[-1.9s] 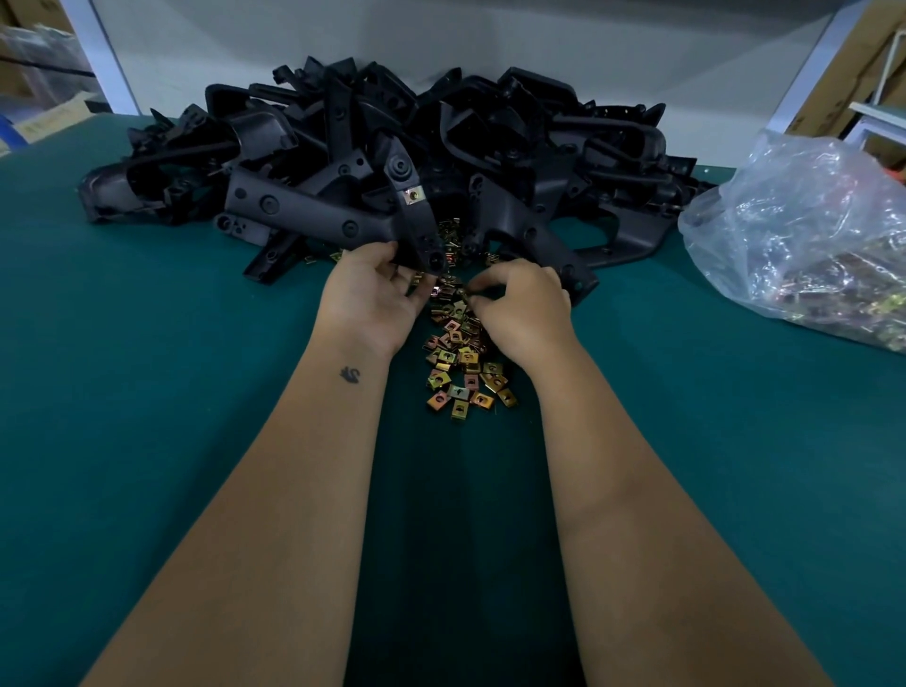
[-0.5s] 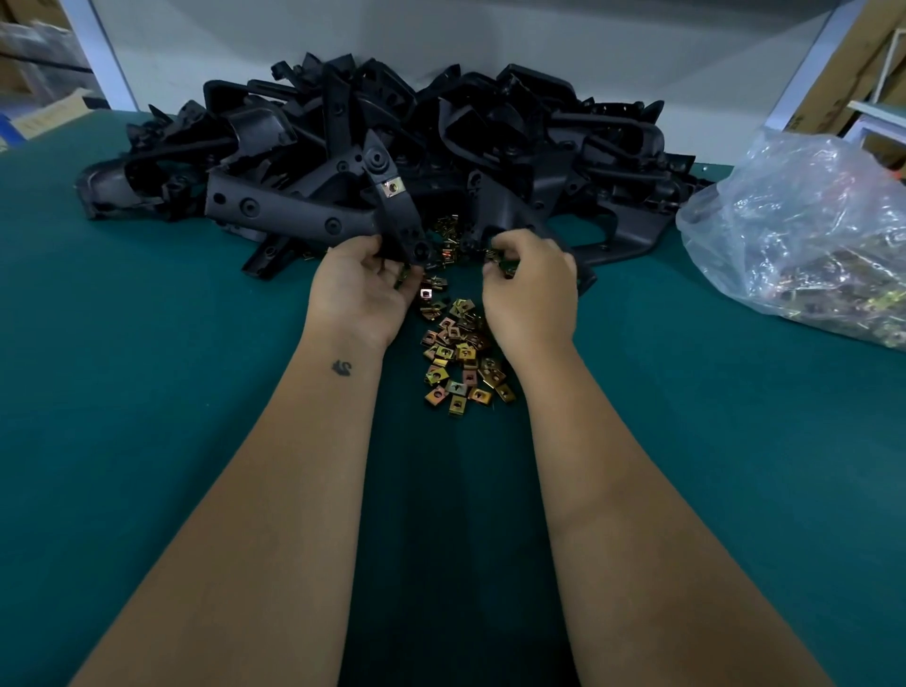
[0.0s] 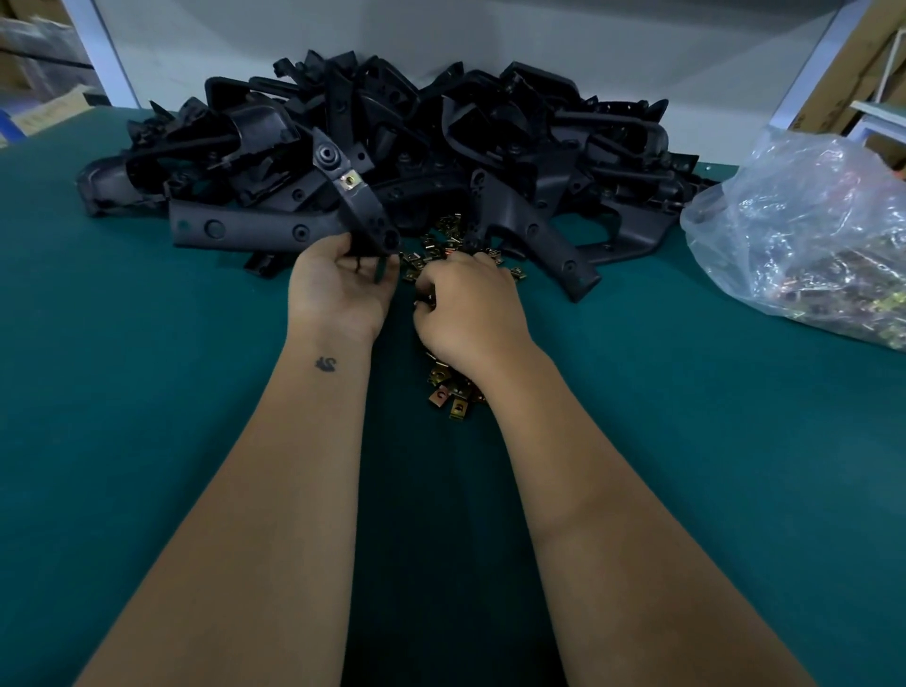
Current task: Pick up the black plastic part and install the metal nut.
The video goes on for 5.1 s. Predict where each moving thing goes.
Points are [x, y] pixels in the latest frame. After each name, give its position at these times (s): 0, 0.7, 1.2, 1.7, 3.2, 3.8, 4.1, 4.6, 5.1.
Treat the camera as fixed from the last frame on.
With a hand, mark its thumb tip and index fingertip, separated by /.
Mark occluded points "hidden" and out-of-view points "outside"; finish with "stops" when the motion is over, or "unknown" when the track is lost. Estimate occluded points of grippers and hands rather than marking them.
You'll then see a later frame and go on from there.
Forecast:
black plastic bracket: [311, 229] [341, 219] [372, 210] [384, 211] [389, 206] [394, 211] [396, 215] [412, 201] [416, 216]
brass clip nut: hidden [475, 239] [485, 218] [466, 238] [460, 247] [475, 234] [475, 235] hidden hidden
left hand: [364, 242]/[366, 224] [383, 243]/[381, 222] [408, 245]/[406, 223] [420, 244]/[418, 215] [431, 236]/[419, 205] [437, 236]/[429, 211] [440, 237]/[431, 212] [442, 236]/[442, 207] [457, 242]/[456, 215]
right hand: [418, 296]/[418, 283] [472, 246]/[474, 226] [493, 233]/[490, 219] [470, 245]/[474, 229] [459, 249]/[473, 236] [449, 236]/[452, 242] [455, 238]/[455, 263] [455, 224]/[475, 216] [464, 226]/[480, 223]

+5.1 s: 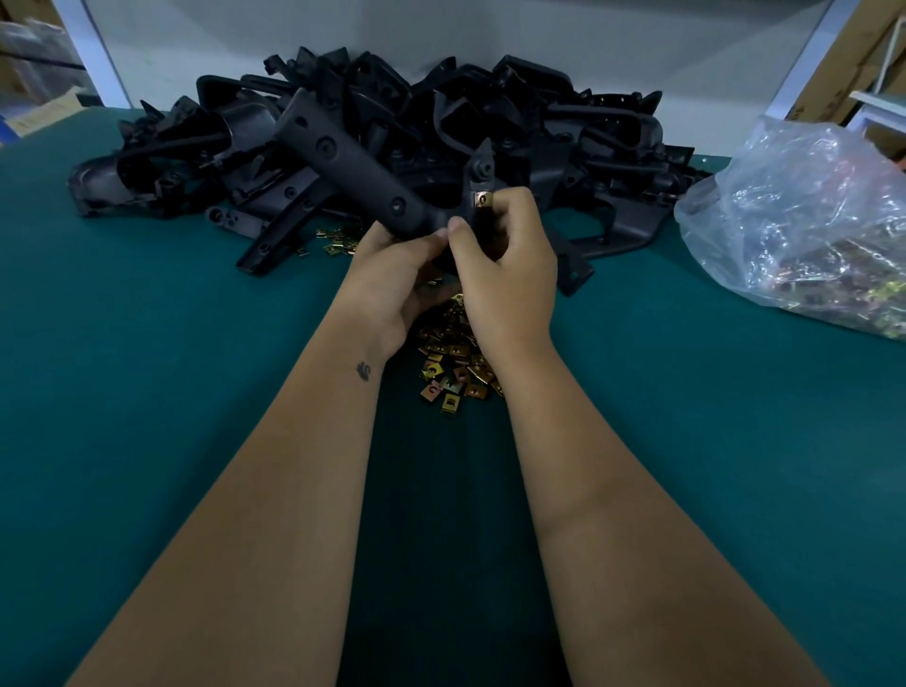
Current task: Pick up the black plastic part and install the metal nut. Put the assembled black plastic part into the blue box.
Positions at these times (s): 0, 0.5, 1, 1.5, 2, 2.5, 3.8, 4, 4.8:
black plastic bracket: [406, 211] [482, 199] outside outside hidden hidden hidden hidden hidden
black plastic bracket: [566, 259] [566, 259] [566, 259] [566, 259] [566, 259] [566, 259] [328, 204] [324, 216] [345, 231]
left hand: [448, 236]/[446, 210] [505, 220]/[517, 209] outside outside outside [537, 308]/[574, 305] [349, 226]/[354, 201] [359, 238]/[348, 240] [370, 258]/[360, 245]
right hand: [453, 220]/[469, 217] [529, 235]/[539, 235] outside outside outside [613, 312]/[613, 283] [495, 253]/[485, 243] [423, 282]/[445, 260] [487, 256]/[479, 234]

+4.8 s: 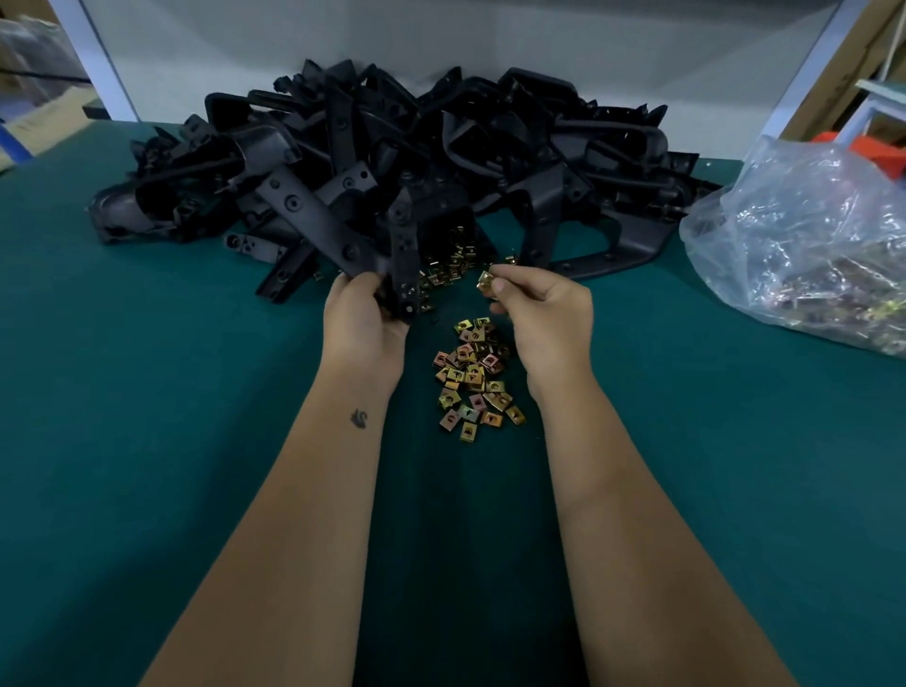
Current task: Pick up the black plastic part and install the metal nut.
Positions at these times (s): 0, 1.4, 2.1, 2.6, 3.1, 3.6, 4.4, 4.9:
black plastic bracket: [360, 256] [386, 261] [394, 261] [396, 260] [406, 262] [412, 260] [417, 261] [315, 247]
brass clip nut: [486, 282] [490, 263] [486, 261] [488, 260] [479, 268] [483, 269] [478, 269] [371, 219]
left hand: [386, 285]/[377, 275] [413, 259]/[410, 258] [433, 254]/[427, 259] [435, 257]/[425, 258] [449, 262]/[435, 254] [457, 259]/[435, 255] [461, 258]/[433, 251] [346, 255]/[339, 236]
right hand: [499, 283]/[492, 263] [484, 280]/[488, 252] [489, 265]/[487, 251] [492, 269]/[492, 264] [477, 275]/[476, 261] [481, 273]/[504, 246] [475, 270]/[509, 235] [571, 279]/[562, 261]

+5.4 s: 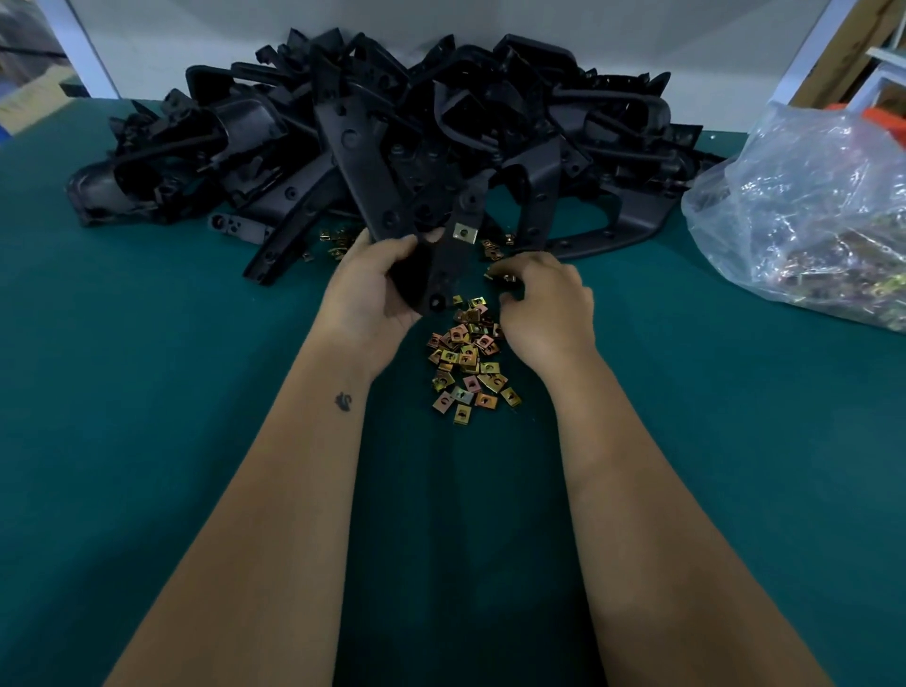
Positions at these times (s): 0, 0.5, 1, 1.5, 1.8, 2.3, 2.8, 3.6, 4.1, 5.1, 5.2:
black plastic bracket: [395, 225] [354, 231] [367, 251] [442, 216] stops
brass clip nut: [464, 232] [428, 224] [439, 294] hidden hidden hidden hidden hidden hidden hidden hidden
brass clip nut: hidden [494, 282] [496, 279] [464, 238] [460, 239] [467, 238] [472, 230] [480, 244] [478, 239] [457, 231] [458, 228]
left hand: [411, 245]/[416, 228] [378, 243]/[371, 216] [370, 259]/[292, 187] [457, 245]/[461, 214] [449, 243]/[462, 228] [457, 245]/[461, 224] [457, 231]/[474, 226] [464, 251]/[464, 233] [460, 239]/[475, 237] [438, 233]/[461, 231] [440, 230]/[462, 227]
right hand: [508, 287]/[491, 261] [503, 287]/[487, 270] [499, 276]/[498, 268] [474, 249]/[469, 229] [472, 250]/[466, 234] [478, 244]/[473, 234] [484, 235]/[477, 222] [488, 232]/[468, 257] [482, 238]/[478, 270] [463, 242]/[463, 234] [460, 240]/[461, 236]

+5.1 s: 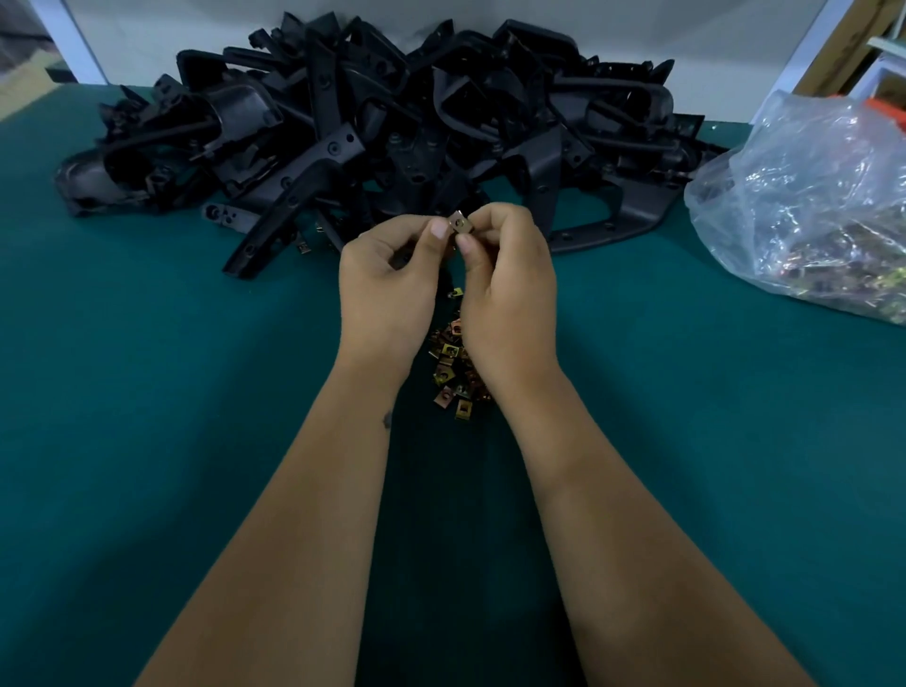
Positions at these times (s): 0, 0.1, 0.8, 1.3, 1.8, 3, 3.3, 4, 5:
black plastic bracket: [446, 206] [446, 206] [446, 206] [446, 206] [391, 274] [364, 231] [358, 236] [381, 232] [378, 223]
brass clip nut: hidden hidden hidden hidden hidden [416, 203] [413, 206] [440, 197] [451, 196]
brass clip nut: [459, 222] [460, 219] [469, 214] [521, 228] [509, 236] [444, 251] [440, 257] [459, 244] hidden
left hand: [440, 224]/[463, 223] [441, 222]/[464, 218] [450, 221]/[468, 217] [429, 230]/[430, 213] [412, 262]/[337, 278] [412, 241]/[406, 207] [413, 250]/[384, 213] [432, 241]/[400, 207] [442, 242]/[396, 200]
right hand: [465, 234]/[465, 226] [462, 232]/[463, 227] [468, 227]/[468, 229] [524, 232]/[525, 230] [515, 244]/[511, 229] [446, 258]/[444, 245] [441, 265]/[439, 251] [451, 253]/[466, 234] [449, 252]/[482, 240]

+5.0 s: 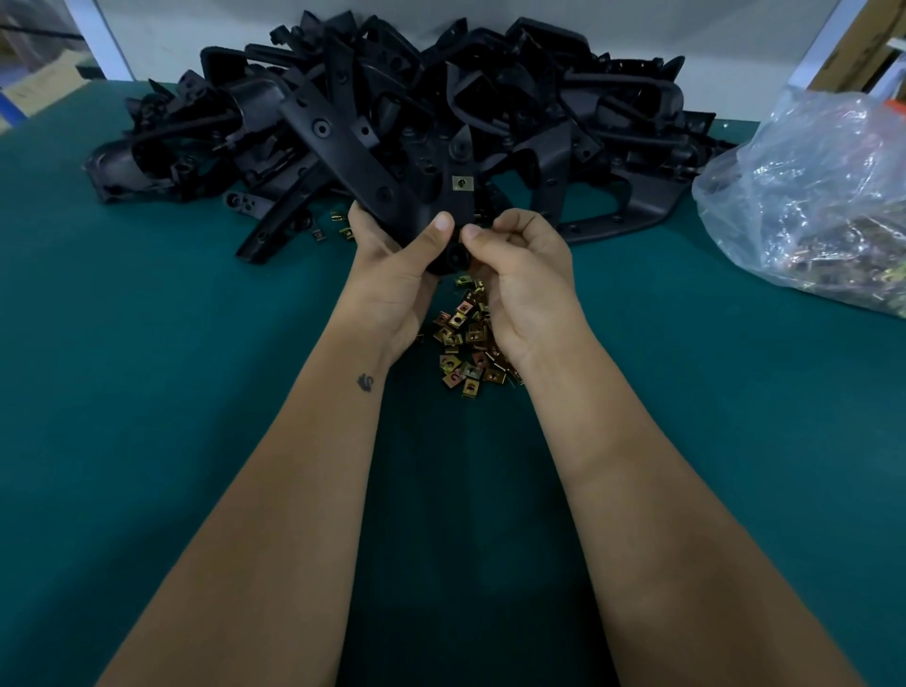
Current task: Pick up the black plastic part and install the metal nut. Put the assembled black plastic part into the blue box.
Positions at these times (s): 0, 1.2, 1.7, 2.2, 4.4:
black plastic bracket: [392, 201] [382, 215] [410, 216] [377, 221] outside
brass clip nut: [462, 183] [447, 186] [485, 215] [438, 190] hidden
left hand: [452, 228]/[409, 187] [432, 237]/[402, 195] [450, 252]/[428, 182] [423, 246]/[401, 208] outside
right hand: [459, 237]/[491, 225] [435, 230]/[458, 264] [457, 215]/[474, 248] [429, 233]/[453, 244] unknown

